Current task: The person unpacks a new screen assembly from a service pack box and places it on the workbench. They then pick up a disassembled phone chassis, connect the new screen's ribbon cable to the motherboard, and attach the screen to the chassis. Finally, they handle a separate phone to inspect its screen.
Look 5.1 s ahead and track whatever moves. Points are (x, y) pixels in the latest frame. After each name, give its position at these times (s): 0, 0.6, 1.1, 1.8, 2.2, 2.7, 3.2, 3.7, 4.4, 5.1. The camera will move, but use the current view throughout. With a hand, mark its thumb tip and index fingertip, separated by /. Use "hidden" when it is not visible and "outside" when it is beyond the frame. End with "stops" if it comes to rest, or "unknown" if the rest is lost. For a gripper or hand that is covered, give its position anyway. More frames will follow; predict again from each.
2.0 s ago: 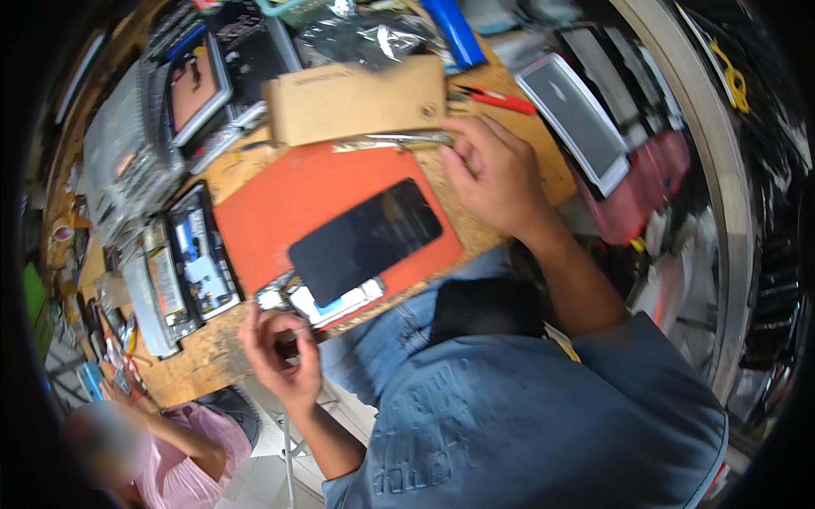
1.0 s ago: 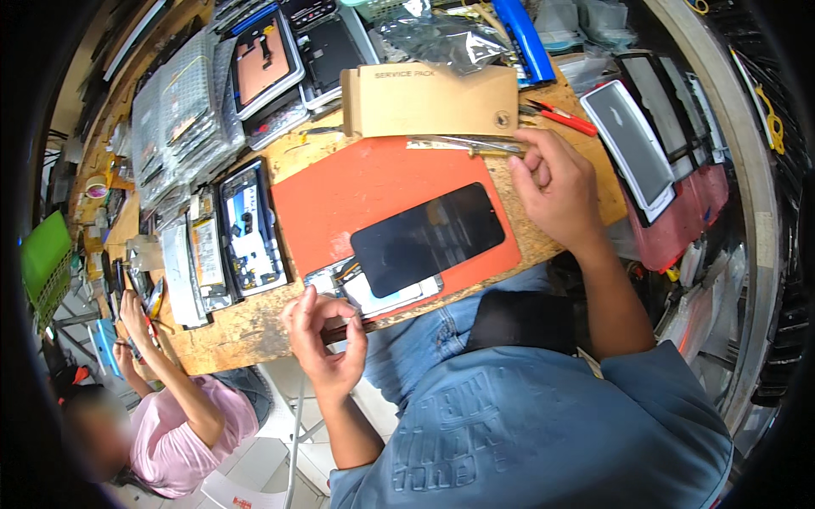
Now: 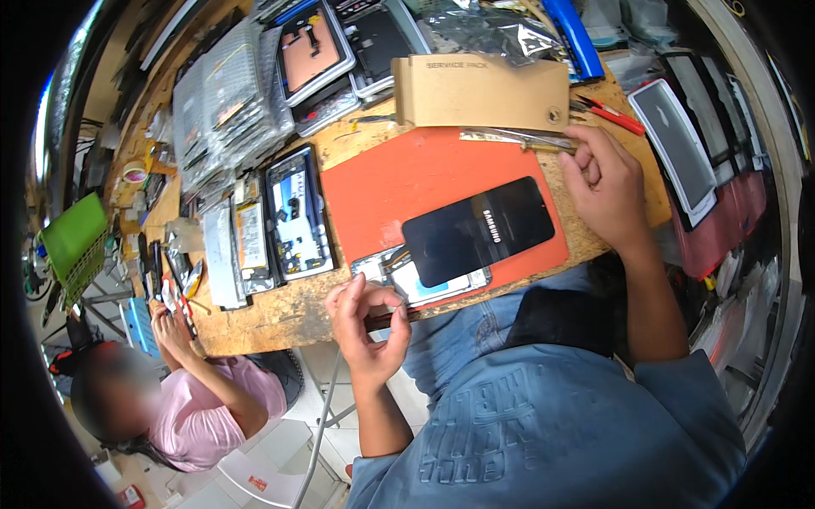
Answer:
brown cardboard service pack box with plastic bag: (481, 92) (481, 92) (469, 37) (280, 392) hidden hidden hidden hidden hidden hidden
left hand: (397, 309)/(357, 272) (358, 306)/(356, 304) (346, 320)/(359, 320) (281, 405)/(282, 384) (301, 294)/(303, 282) (257, 245)/(264, 238) (324, 355)/(348, 362) (314, 386)/(328, 382) (273, 347)/(293, 354) (252, 228)/(266, 254)
right hand: (566, 158)/(569, 132) (546, 138)/(567, 63) (519, 84)/(523, 28) (590, 167)/(599, 141) (611, 172)/(611, 158) (600, 171)/(600, 162) (510, 310)/(558, 327) (553, 271)/(598, 298) (582, 198)/(608, 230) (585, 182)/(609, 215)

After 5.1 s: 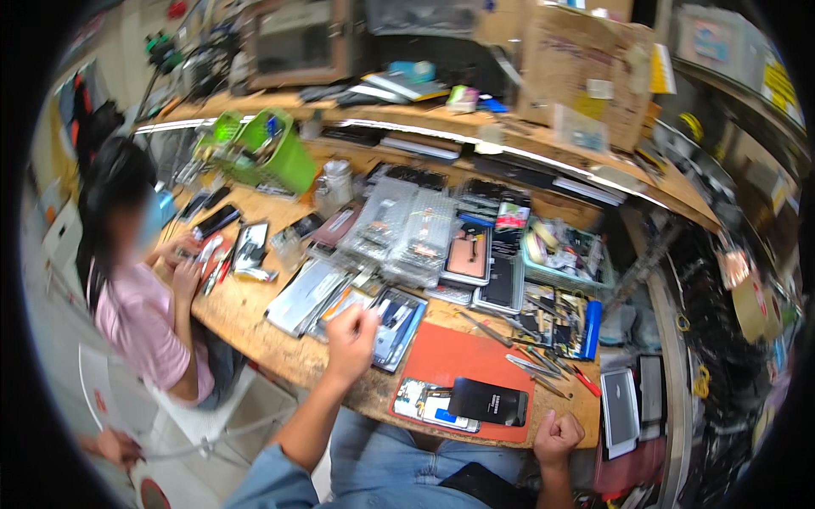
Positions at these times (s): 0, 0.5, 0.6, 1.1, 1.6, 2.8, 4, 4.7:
bubble-wrapped screen bundle: (424, 232) (424, 232) (424, 232) (424, 232) (424, 232) (424, 232) (451, 242) (420, 227)
left hand: (376, 309)/(364, 328) (351, 245)/(365, 230) (345, 247)/(359, 232) (415, 265)/(417, 229) (425, 268)/(422, 230) (404, 268)/(404, 232) (426, 277)/(427, 258) (400, 265)/(389, 220)
right hand: (550, 412)/(555, 434) (550, 415)/(555, 436) (546, 417)/(551, 438) (543, 411)/(550, 433) (546, 412)/(550, 432) (542, 419)/(547, 441) (447, 292)/(463, 242) (430, 260)/(412, 228)

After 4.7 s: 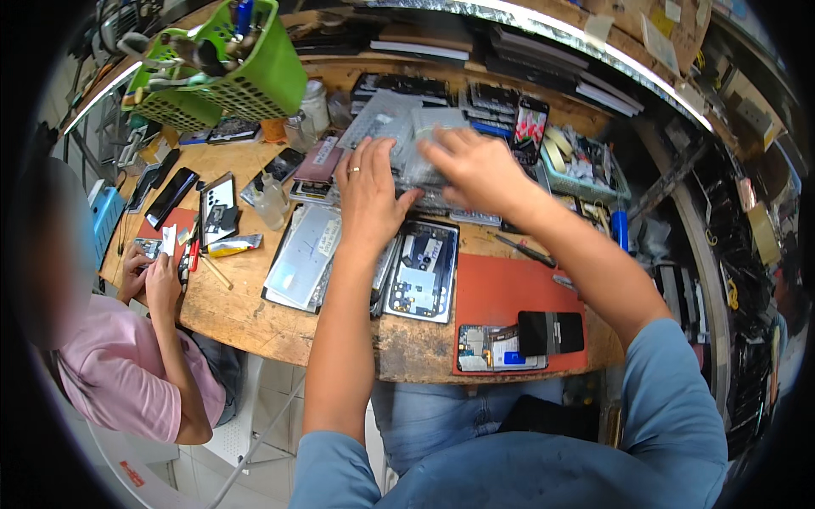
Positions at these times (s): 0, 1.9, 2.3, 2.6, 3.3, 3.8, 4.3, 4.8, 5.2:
left hand: (411, 192)/(394, 138) (399, 174)/(389, 170) (448, 198)/(454, 187) (437, 253)/(438, 244) (327, 308)/(328, 324) (328, 310)/(330, 324) (336, 308)/(336, 325) stops
right hand: (450, 181)/(427, 145) (575, 244)/(578, 233) (557, 235)/(559, 234) (573, 231)/(574, 231) (554, 253)/(554, 253) (549, 256)/(549, 255) (549, 271)/(547, 260) (540, 268)/(542, 256) (557, 248)/(557, 253)

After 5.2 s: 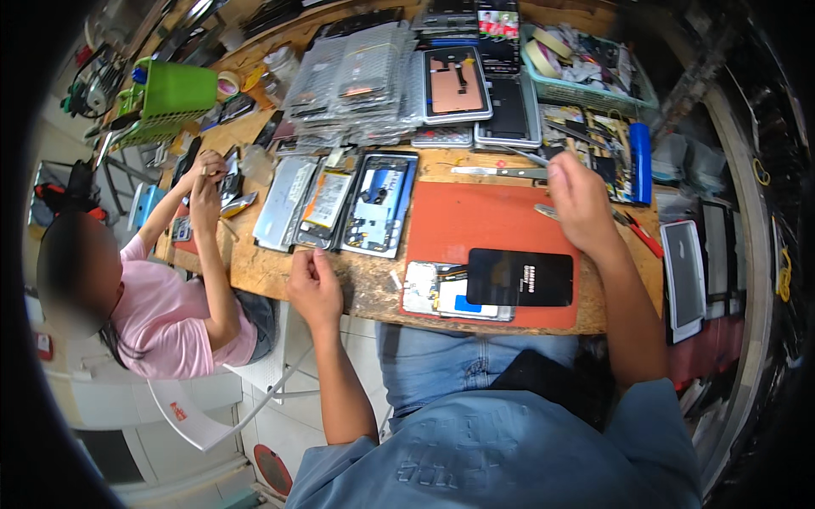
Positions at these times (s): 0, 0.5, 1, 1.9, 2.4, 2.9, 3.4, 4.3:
dark-handled knife: (502, 172) (506, 168) (513, 169) (524, 174) (524, 164) (535, 158) (533, 160) (523, 168)
left hand: (315, 249)/(318, 263) (314, 249)/(318, 264) (314, 250)/(317, 264) (314, 251)/(318, 265) (321, 251)/(322, 263) (329, 246)/(329, 258) (329, 245)/(328, 258) (337, 53)/(329, 59)
right hand: (545, 172)/(549, 178) (554, 154)/(559, 184) (564, 146)/(561, 172) (564, 147)/(563, 167) (560, 160)/(564, 162) (576, 151)/(581, 157) (580, 148)/(582, 149) (551, 166)/(556, 161)

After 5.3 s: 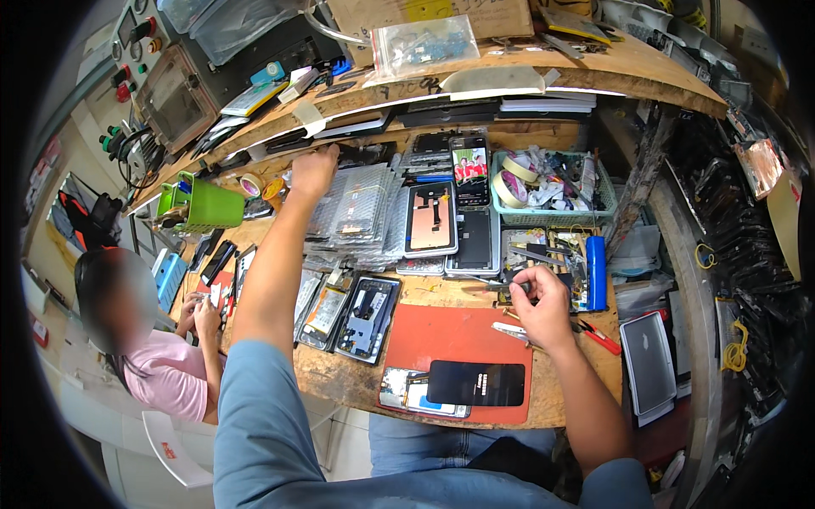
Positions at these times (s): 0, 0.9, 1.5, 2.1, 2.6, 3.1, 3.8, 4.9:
dark-handled knife: (494, 284) (503, 289) (496, 288) (490, 292) (497, 285) (534, 255) hidden hidden
black phone screen panel: (357, 154) (258, 287) (199, 272) (211, 269) hidden hidden hidden hidden
left hand: (331, 164)/(330, 156) (253, 303)/(250, 307) (206, 295)/(205, 297) (208, 289)/(207, 285) (229, 285)/(222, 284) (321, 350)/(324, 358) (340, 355)/(338, 361) (457, 303)/(451, 299)
right hand: (511, 286)/(516, 281) (512, 293)/(511, 286) (507, 294)/(508, 286) (502, 299)/(502, 290) (508, 287)/(509, 279) (550, 264)/(551, 257) (504, 273)/(504, 272) (506, 275)/(513, 275)

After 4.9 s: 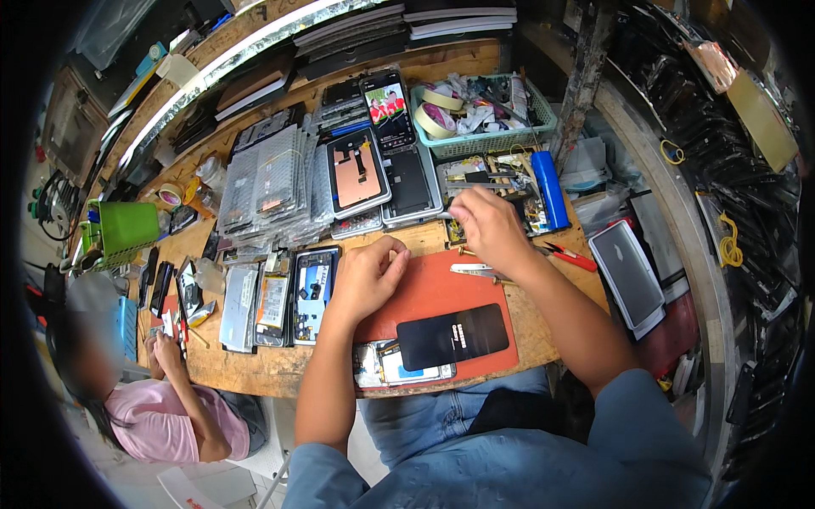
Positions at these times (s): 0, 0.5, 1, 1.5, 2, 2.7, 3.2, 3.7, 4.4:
smartphone with lit colourful screen: (387, 109) (387, 109) (387, 109) (385, 104) (420, 211) (399, 215) (412, 225) (404, 221) (420, 225)
left hand: (406, 257)/(399, 255) (421, 260)/(416, 255) (409, 243)/(405, 241) (419, 227)/(412, 225) (400, 209)/(425, 213) (372, 228)/(399, 235) (386, 235)/(409, 246) (378, 230)/(402, 236) (399, 239)/(409, 232)
right hand: (452, 213)/(458, 212) (432, 245)/(419, 226) (420, 72)/(422, 78) (416, 51)/(418, 50) (446, 146)/(446, 152) (430, 233)/(427, 242) (434, 236)/(426, 204) (423, 259)/(417, 210) (431, 228)/(431, 215)

